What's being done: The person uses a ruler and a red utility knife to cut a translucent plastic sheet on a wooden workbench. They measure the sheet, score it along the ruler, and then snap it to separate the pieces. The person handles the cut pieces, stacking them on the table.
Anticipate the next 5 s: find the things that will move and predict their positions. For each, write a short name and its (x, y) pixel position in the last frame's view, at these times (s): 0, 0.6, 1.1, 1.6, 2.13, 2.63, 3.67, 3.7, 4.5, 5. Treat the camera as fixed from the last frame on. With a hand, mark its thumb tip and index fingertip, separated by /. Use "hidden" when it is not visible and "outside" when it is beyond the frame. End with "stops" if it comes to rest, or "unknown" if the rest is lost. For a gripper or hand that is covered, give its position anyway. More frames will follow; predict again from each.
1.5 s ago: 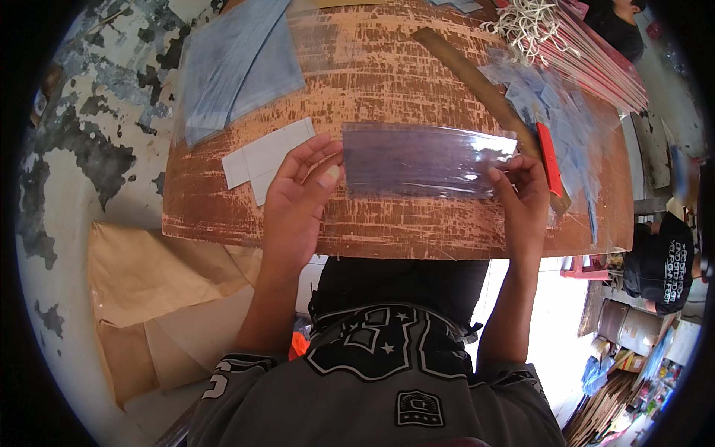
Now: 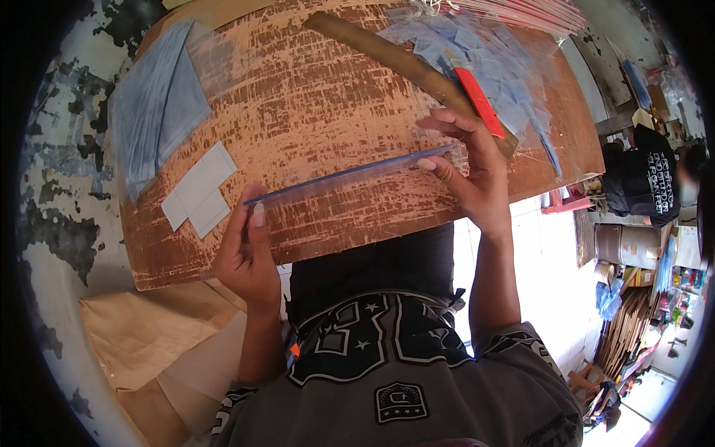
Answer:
stack of translucent plastic sheets: (353, 177) (351, 175) (352, 173) (352, 172) (341, 176) (337, 177) (340, 180) (342, 180) (320, 94) (325, 115)
left hand: (255, 216)/(245, 191) (264, 213)/(253, 192) (267, 213)/(256, 195) (260, 205)/(258, 200) (267, 185)/(269, 192) (265, 185)/(266, 197) (259, 195)/(262, 203) (259, 196)/(263, 205) (301, 140)/(293, 101) (315, 141)/(308, 112)
right hand: (419, 166)/(435, 113) (432, 161)/(433, 139) (434, 158)/(434, 140) (437, 158)/(436, 154) (432, 142)/(439, 124) (401, 212)/(393, 163) (358, 245)/(340, 242) (356, 243)/(335, 235) (369, 131)/(367, 125) (364, 136)/(364, 124)

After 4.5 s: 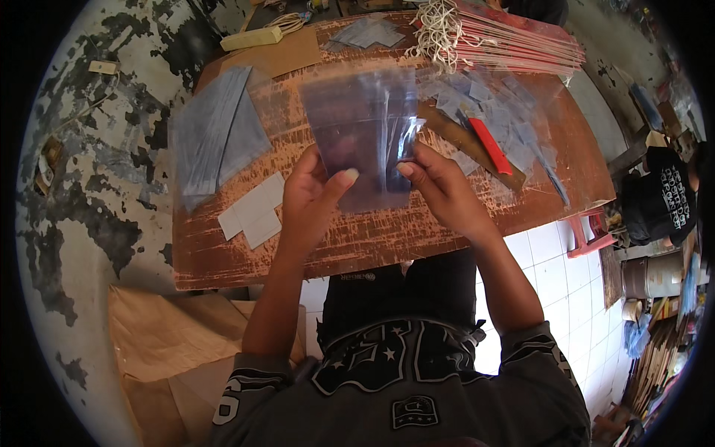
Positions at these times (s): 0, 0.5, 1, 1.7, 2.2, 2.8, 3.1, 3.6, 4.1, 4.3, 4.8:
stack of translucent plastic sheets: (364, 140) (367, 156) (370, 154) (370, 156) (365, 138) (369, 156) (346, 146) (332, 130) (336, 130) stops
left hand: (350, 172)/(344, 143) (359, 176)/(354, 153) (359, 177)/(353, 153) (366, 181)/(362, 170) (361, 161)/(360, 150) (375, 188)/(368, 174) (365, 185)/(364, 171) (346, 150)/(341, 131) (345, 150)/(347, 133) (343, 152)/(349, 134) (326, 151)/(342, 135)
right hand: (401, 169)/(399, 166) (397, 174)/(397, 166) (394, 173)/(390, 158) (390, 178)/(390, 164) (395, 166)/(393, 154) (398, 186)/(396, 167) (398, 186)/(393, 173) (420, 152)/(413, 133) (427, 149)/(418, 137) (424, 153)/(416, 138) (425, 162)/(417, 145)

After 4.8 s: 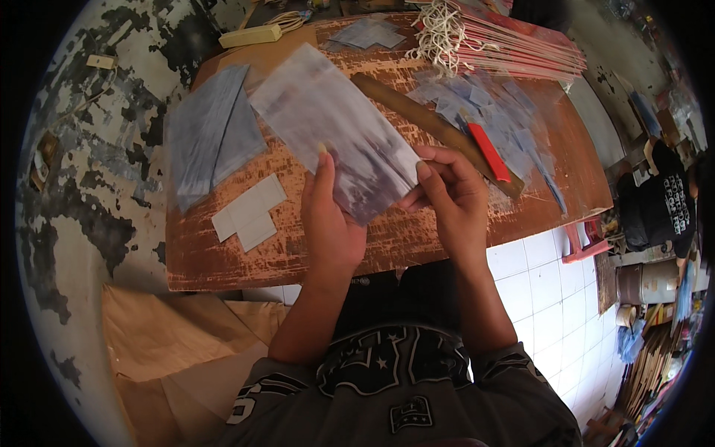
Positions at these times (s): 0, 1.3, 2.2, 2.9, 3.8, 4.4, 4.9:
stack of translucent plastic sheets: (338, 134) (356, 140) (362, 147) (360, 150) stops
left hand: (322, 154)/(339, 138) (350, 172)/(357, 152) (339, 172)/(352, 153) (331, 177)/(345, 163) (332, 174)/(345, 159) (332, 176)/(346, 164) (337, 180)/(352, 168)
right hand: (423, 168)/(415, 150) (439, 191)/(429, 181) (438, 194)/(428, 189) (431, 201)/(426, 192) (444, 192)/(426, 188) (433, 196)/(427, 193) (431, 208)/(429, 208)

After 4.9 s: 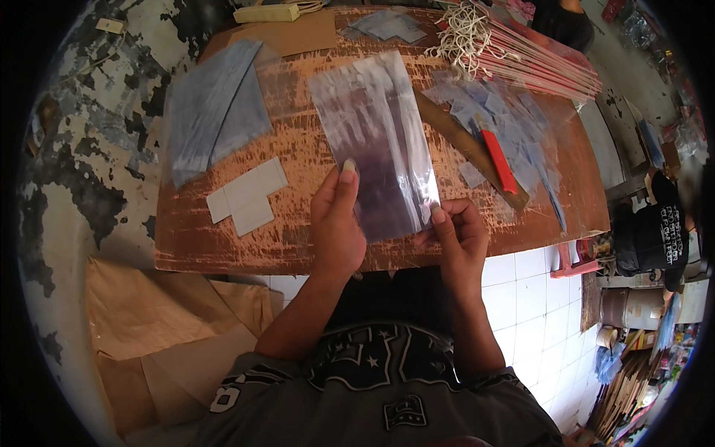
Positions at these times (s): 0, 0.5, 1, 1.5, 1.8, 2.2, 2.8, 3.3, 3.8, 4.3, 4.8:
stack of translucent plastic sheets: (374, 146) (372, 175) (391, 218) (394, 220) (434, 173) (437, 174) (366, 195) stops
left hand: (346, 171)/(362, 161) (334, 183)/(353, 178) (350, 216)/(369, 217) (353, 212)/(370, 217) (279, 176)/(363, 178) (359, 190)/(368, 176) (302, 196)/(310, 186) (303, 196)/(310, 188) (284, 198)/(287, 186) (304, 222)/(298, 203) (303, 224)/(296, 203)
right hand: (437, 211)/(435, 210) (412, 249)/(412, 244) (418, 234)/(411, 244) (423, 232)/(415, 248) (470, 192)/(452, 211) (458, 198)/(441, 208) (413, 227)/(411, 224) (408, 222)/(404, 197) (405, 222)/(400, 197) (410, 220)/(406, 196) (428, 218)/(414, 199)

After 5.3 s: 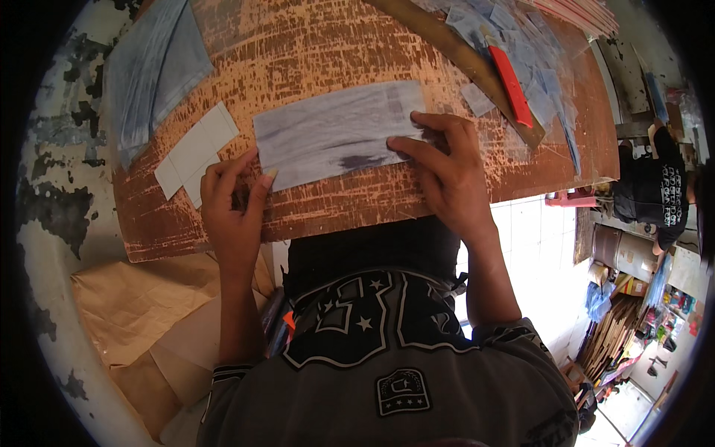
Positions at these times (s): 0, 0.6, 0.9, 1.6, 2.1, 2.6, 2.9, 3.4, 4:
stack of translucent plastic sheets: (341, 132) (341, 133) (345, 131) (342, 134) (341, 131) (344, 121) (346, 122) (343, 116) (336, 113)
left hand: (265, 176)/(253, 153) (265, 176)/(257, 154) (270, 176)/(258, 153) (268, 176)/(257, 153) (267, 158)/(260, 136) (362, 130)/(358, 120) (363, 135)/(358, 122) (362, 129)/(357, 117) (357, 118)/(353, 102)
right hand: (423, 164)/(398, 142) (424, 161)/(400, 139) (425, 158)/(399, 136) (419, 162)/(396, 136) (415, 163)/(394, 136) (410, 160)/(392, 134) (421, 165)/(414, 131) (428, 144)/(421, 115) (505, 84)/(513, 59)

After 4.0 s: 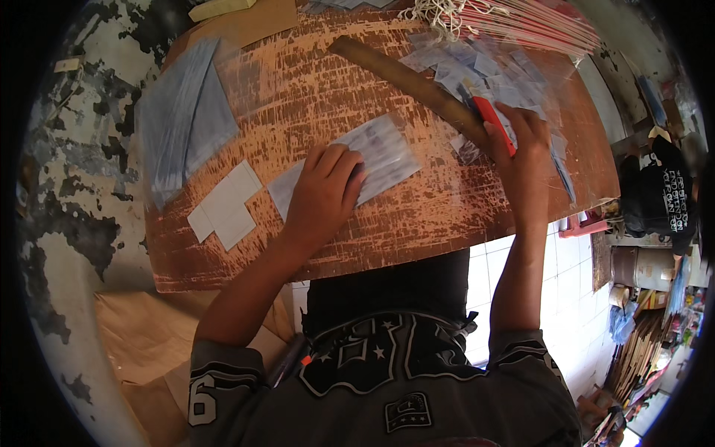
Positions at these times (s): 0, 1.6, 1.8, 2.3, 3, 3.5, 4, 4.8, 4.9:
red utility knife: (495, 125) (395, 169) (398, 174) (407, 191) (418, 209) (423, 221) (427, 232) stops
right hand: (490, 130)/(495, 105) (405, 184)/(386, 146) (409, 190)/(390, 153) (421, 214)/(402, 170) (431, 244)/(413, 186) (437, 250)/(419, 198) (443, 261)/(424, 210) (440, 256)/(425, 210) (438, 249)/(425, 209)

